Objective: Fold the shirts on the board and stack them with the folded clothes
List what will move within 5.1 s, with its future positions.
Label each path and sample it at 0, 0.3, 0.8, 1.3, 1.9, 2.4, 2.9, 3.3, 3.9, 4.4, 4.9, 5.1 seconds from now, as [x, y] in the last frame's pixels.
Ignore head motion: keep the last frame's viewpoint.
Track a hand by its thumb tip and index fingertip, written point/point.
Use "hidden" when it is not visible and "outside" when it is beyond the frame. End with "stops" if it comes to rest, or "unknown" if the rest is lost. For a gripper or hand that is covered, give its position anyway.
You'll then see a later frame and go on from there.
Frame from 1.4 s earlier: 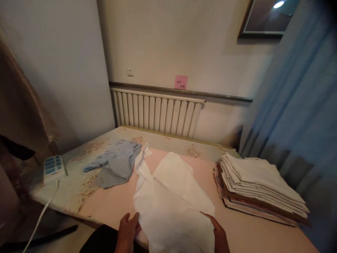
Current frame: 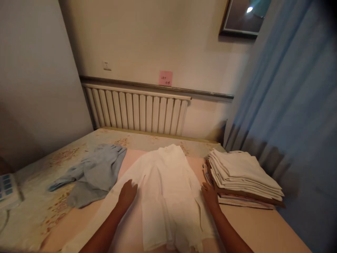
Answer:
white long-sleeved shirt: [168, 191] [169, 194] [171, 194] [171, 194] [166, 195] [163, 202] stops
left hand: [136, 183]/[133, 180] [137, 210]/[138, 208] [151, 230]/[149, 223] [138, 227]/[139, 217] [130, 228]/[130, 222] unknown

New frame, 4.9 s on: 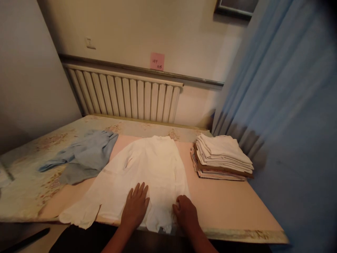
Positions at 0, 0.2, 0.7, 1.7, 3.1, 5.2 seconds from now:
left hand: [146, 198]/[148, 187] [147, 195]/[149, 189] [151, 190]/[153, 179] [135, 187]/[135, 180] [135, 189]/[136, 181] [177, 179]/[178, 173]
right hand: [178, 205]/[178, 205] [179, 203]/[179, 205] [179, 202]/[179, 208] [178, 212]/[177, 212] [171, 177]/[170, 171] [167, 184]/[164, 180]

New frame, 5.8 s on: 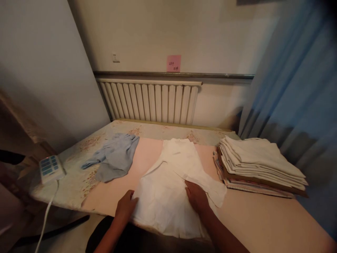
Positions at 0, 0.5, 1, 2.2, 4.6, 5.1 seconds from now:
white long-sleeved shirt: [173, 184] [177, 183] [177, 180] hidden [179, 172] [179, 173]
left hand: [135, 198]/[137, 196] [163, 208]/[165, 201] [156, 180]/[159, 176] [164, 185]/[165, 175] [169, 188]/[168, 179] [166, 187]/[168, 177]

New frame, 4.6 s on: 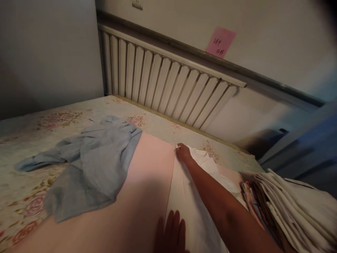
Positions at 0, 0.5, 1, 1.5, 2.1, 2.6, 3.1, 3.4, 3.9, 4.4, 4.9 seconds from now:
white long-sleeved shirt: [194, 204] [201, 215] [203, 217] [204, 218] [215, 247] [214, 244] [209, 236] [205, 224] [196, 202] stops
left hand: [184, 242]/[183, 222] [181, 243]/[185, 221] [182, 243]/[186, 221] [183, 245]/[186, 222] [183, 244]/[186, 222] [180, 242]/[186, 223] [175, 230]/[178, 215] [175, 233]/[179, 218] [175, 235]/[181, 220] [178, 237]/[183, 220] [179, 236]/[183, 220]
right hand: [177, 149]/[176, 146] [220, 212]/[216, 210] unknown

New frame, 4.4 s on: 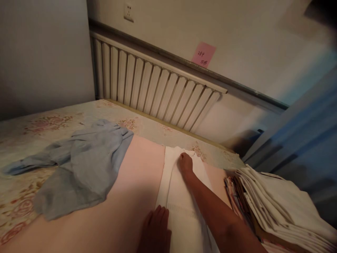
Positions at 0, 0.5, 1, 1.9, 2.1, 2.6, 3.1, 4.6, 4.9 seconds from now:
white long-sleeved shirt: [183, 200] [184, 200] [188, 209] stops
right hand: [182, 157]/[180, 156] [168, 168]/[171, 161] [191, 224]/[190, 203] [194, 229]/[192, 210] stops

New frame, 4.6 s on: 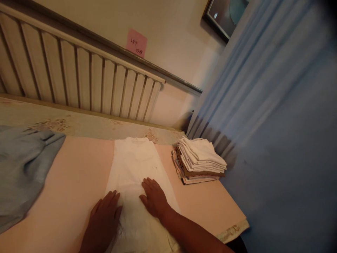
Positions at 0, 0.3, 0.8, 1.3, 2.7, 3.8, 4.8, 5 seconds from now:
right hand: [141, 197]/[141, 184] [141, 197]/[142, 184] [141, 197]/[141, 184] [141, 197]/[141, 184] [141, 197]/[142, 184] [142, 197]/[142, 184] [162, 214]/[159, 200] [161, 214]/[159, 200]

